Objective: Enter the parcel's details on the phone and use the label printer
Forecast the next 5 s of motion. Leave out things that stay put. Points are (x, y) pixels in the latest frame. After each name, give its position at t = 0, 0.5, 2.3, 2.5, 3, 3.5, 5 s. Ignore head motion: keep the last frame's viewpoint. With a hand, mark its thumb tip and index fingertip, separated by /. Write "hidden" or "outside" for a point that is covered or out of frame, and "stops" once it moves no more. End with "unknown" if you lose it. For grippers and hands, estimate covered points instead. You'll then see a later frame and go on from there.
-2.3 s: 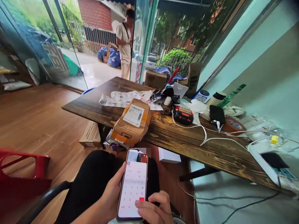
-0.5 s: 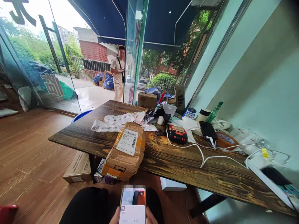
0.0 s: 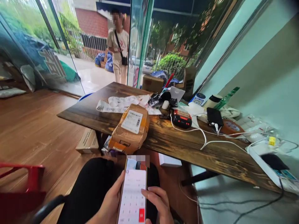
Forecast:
smartphone in a yellowish case: (134, 190) (132, 199) (132, 199) (131, 204) (131, 202) (131, 204) hidden
left hand: (127, 174)/(140, 179) (127, 175)/(144, 188) (128, 178)/(145, 191) (127, 179)/(145, 192) (127, 178)/(144, 191) (127, 178)/(143, 188) unknown
right hand: (146, 220)/(144, 194) outside outside outside outside outside (161, 135)/(167, 130)

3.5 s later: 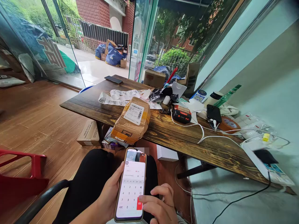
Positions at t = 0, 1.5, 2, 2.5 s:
right hand: (152, 217)/(142, 206) (161, 127)/(168, 123) stops

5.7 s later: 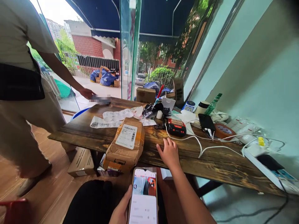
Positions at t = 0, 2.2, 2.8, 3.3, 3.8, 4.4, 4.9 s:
smartphone in a yellowish case: (143, 203) hidden (142, 212) (141, 210) (142, 210) (142, 210) (140, 214)

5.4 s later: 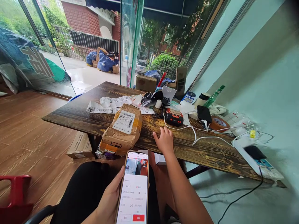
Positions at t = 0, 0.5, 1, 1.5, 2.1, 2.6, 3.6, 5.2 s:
smartphone in a yellowish case: (135, 189) (135, 186) (134, 188) (127, 195) (124, 207) stops
left hand: (131, 166)/(144, 172) (129, 166)/(143, 174) (128, 168)/(142, 173) (122, 173)/(133, 173) (120, 179)/(133, 181) (122, 180)/(136, 180) (120, 178)/(137, 185) (119, 179)/(136, 182)
right hand: (155, 132)/(161, 128) (155, 132)/(161, 128) (155, 132)/(161, 128) (157, 132)/(158, 127) (150, 219)/(141, 183) (126, 217)/(139, 181) outside/(132, 208) outside/(126, 214)

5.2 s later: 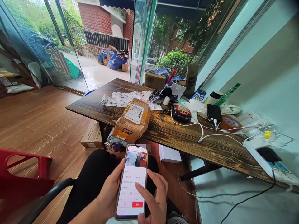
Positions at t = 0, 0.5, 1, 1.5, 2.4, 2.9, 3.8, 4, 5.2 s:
left hand: (130, 159)/(144, 165) (129, 160)/(144, 164) (130, 160)/(140, 163) (128, 160)/(138, 161) (130, 163)/(141, 164) (131, 163)/(142, 167) (128, 161)/(139, 166) (128, 159)/(140, 162) (127, 159)/(141, 163)
right hand: (141, 214)/(136, 185) (124, 212)/(131, 188) (141, 189)/(149, 166) unknown

